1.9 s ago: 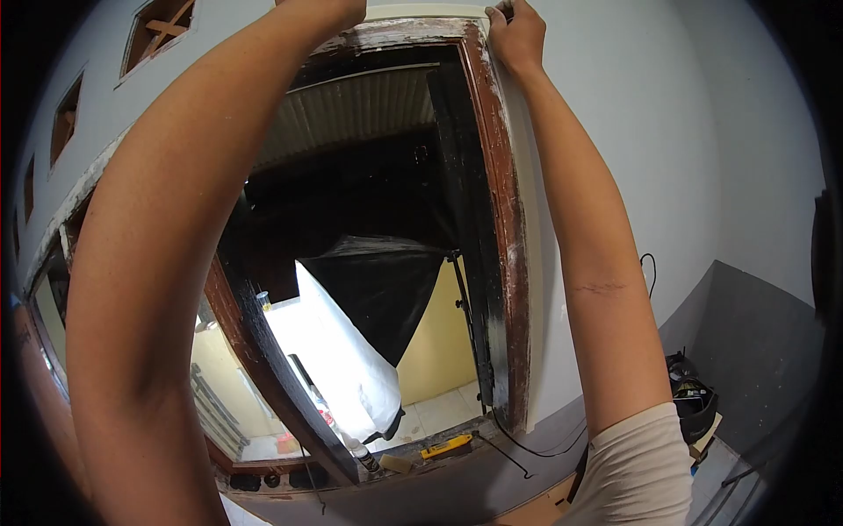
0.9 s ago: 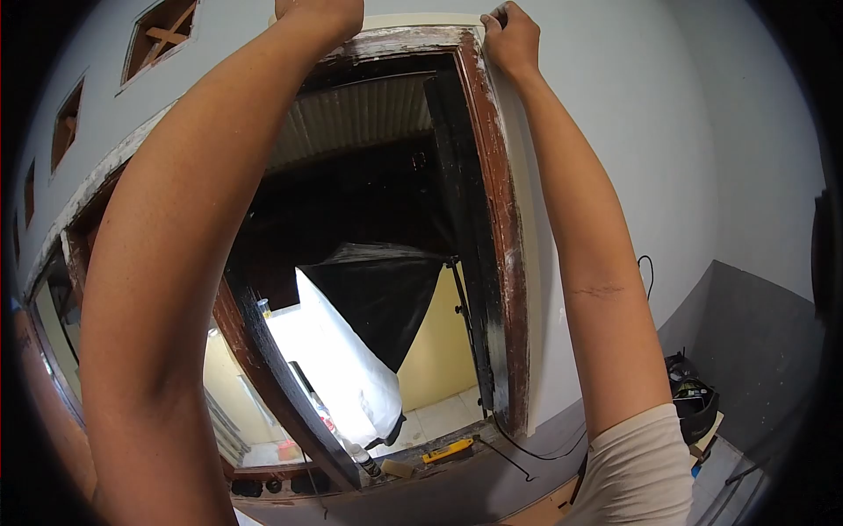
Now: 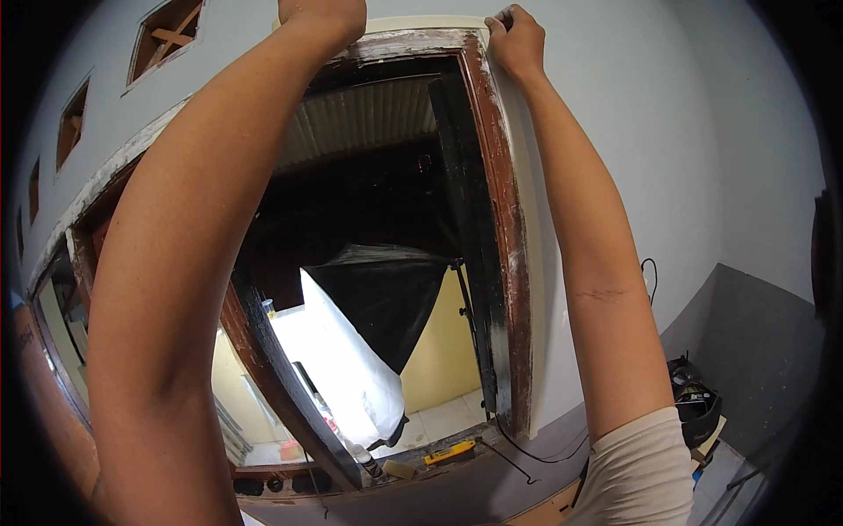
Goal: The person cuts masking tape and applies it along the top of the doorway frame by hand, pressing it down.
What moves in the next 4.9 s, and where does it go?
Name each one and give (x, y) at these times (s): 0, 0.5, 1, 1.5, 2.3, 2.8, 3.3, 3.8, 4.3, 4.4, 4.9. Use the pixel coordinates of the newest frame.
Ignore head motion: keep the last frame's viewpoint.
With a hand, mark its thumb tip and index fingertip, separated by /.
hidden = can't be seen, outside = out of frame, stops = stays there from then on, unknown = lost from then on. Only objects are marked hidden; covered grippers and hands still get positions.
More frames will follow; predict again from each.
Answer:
roll of cream masking tape: (277, 24) (277, 21) (277, 20) (277, 22) (277, 21) (276, 25) (273, 27) (274, 23) (286, 28) (288, 30) (300, 36)
left hand: (340, 10)/(335, 6) (337, 16)/(332, 11) (341, 19)/(334, 11) (338, 18)/(333, 13) (338, 17)/(331, 8) (336, 13)/(330, 8) (333, 13)/(329, 5) (334, 7)/(324, 4) (327, 13)/(317, 6) (331, 17)/(314, 7) (343, 28)/(304, 7)
right hand: (488, 18)/(496, 21) (491, 20)/(500, 24) (501, 20)/(523, 10) (456, 54)/(481, 24) (398, 56)/(413, 20) (442, 31)/(478, 16) (461, 40)/(498, 22) (463, 38)/(497, 22) (466, 40)/(498, 22) stops

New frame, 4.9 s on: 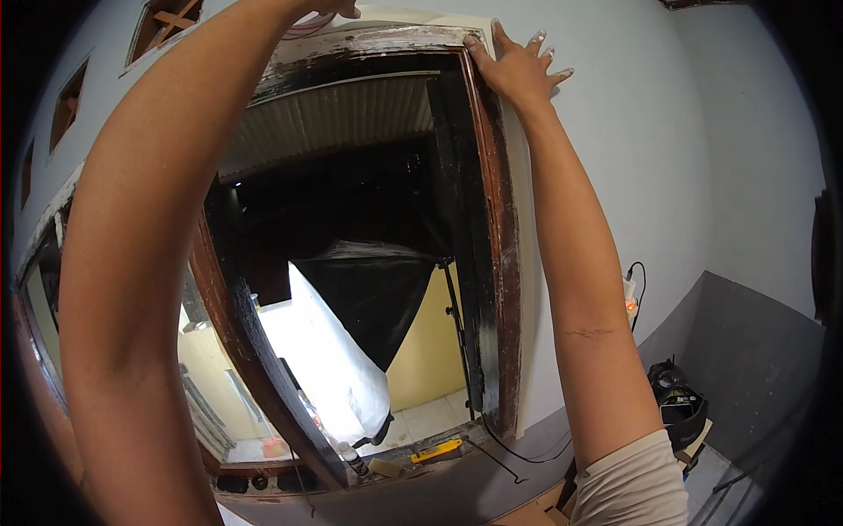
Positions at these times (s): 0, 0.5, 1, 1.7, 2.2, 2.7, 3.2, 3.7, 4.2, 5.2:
left hand: (350, 18)/outside (349, 12)/outside (347, 6)/outside (337, 12)/outside (331, 6)/outside (332, 3)/outside (332, 7)/outside (333, 14)/(317, 0) (331, 7)/outside (351, 4)/outside

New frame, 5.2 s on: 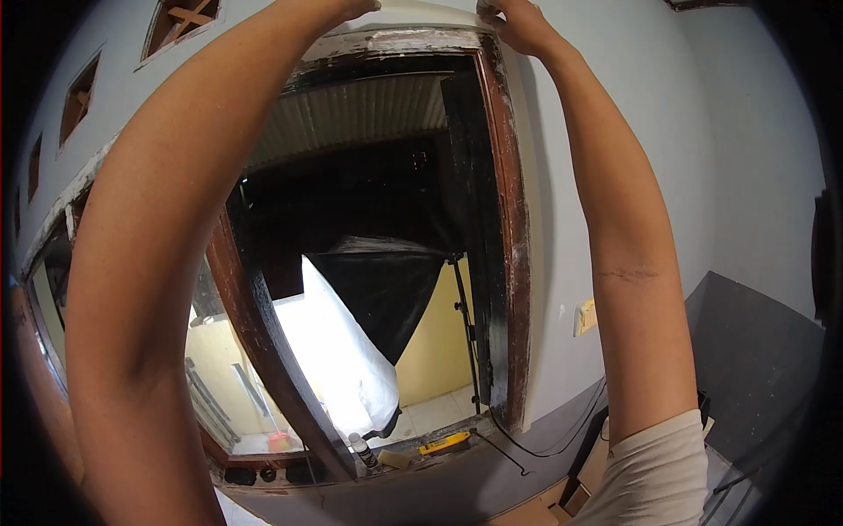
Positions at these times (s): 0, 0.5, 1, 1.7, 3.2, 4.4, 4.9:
roll of cream masking tape: hidden hidden (307, 30) (244, 37) hidden hidden hidden
left hand: (373, 7)/outside (353, 7)/outside outside/(314, 1) (270, 10)/(250, 12) (331, 3)/(325, 8) (332, 13)/(323, 9) (333, 12)/(323, 9)
right hand: (491, 21)/(487, 17) (498, 18)/(494, 14) (506, 24)/(505, 23) (473, 16)/(476, 16) (497, 22)/(501, 21) stops

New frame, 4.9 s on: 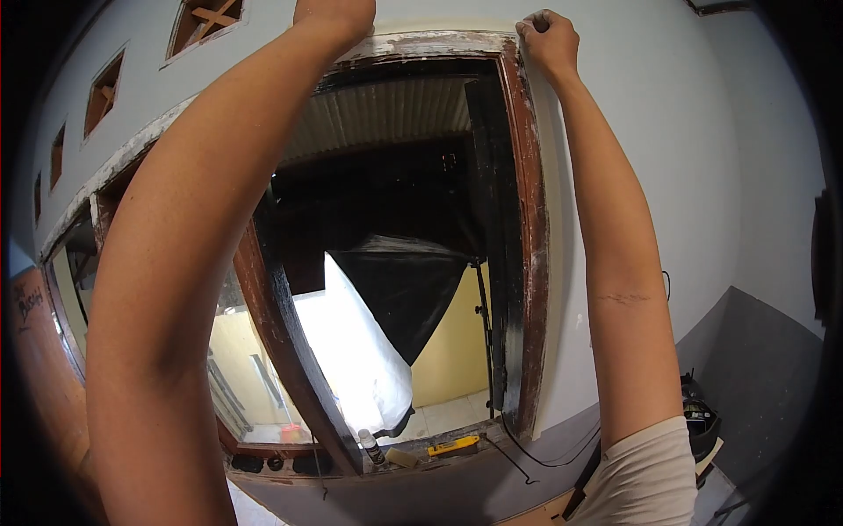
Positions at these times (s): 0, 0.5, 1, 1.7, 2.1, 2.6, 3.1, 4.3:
left hand: (354, 15)/(345, 13) (358, 20)/(345, 15) (356, 17)/(348, 11) (356, 21)/(346, 13) (354, 17)/(346, 13) (367, 10)/(362, 3) (375, 18)/(416, 15) (371, 18)/(429, 28)

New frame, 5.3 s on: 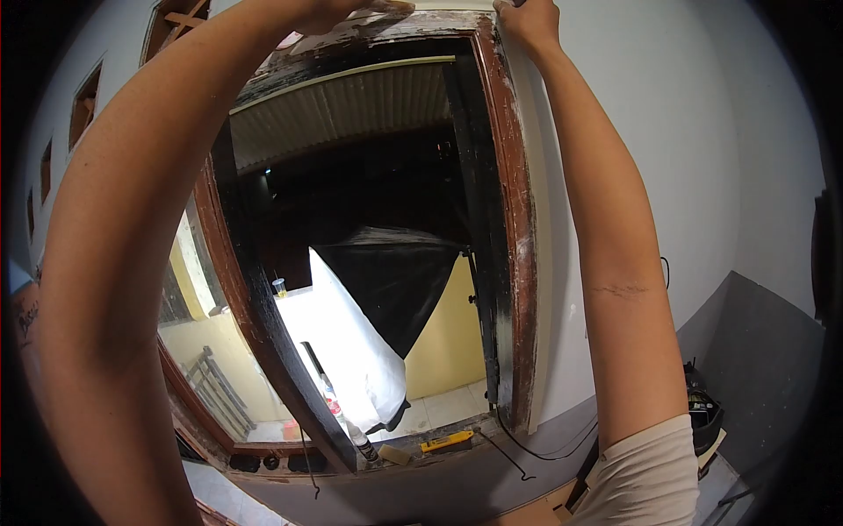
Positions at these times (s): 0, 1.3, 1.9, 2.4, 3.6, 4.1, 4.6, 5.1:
roll of cream masking tape: (288, 39) (289, 41) (290, 41) (291, 42) (285, 36) (269, 38) (252, 40) (234, 43)
left hand: (339, 5)/(407, 11) (336, 9)/(407, 11) (338, 9)/(403, 11) (338, 9)/(406, 10) (323, 14)/outside unknown
right hand: (503, 3)/(508, 0) (475, 23)/(497, 3) (475, 28)/(505, 8) unknown

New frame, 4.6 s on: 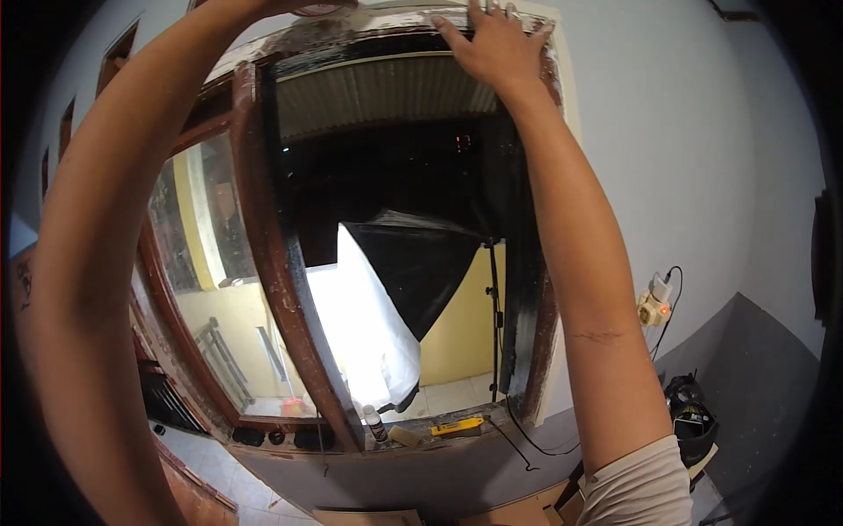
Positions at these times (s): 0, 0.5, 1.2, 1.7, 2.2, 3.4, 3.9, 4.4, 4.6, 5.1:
roll of cream masking tape: (321, 10) (303, 9) (261, 17) (255, 24) (258, 14) hidden hidden hidden hidden hidden

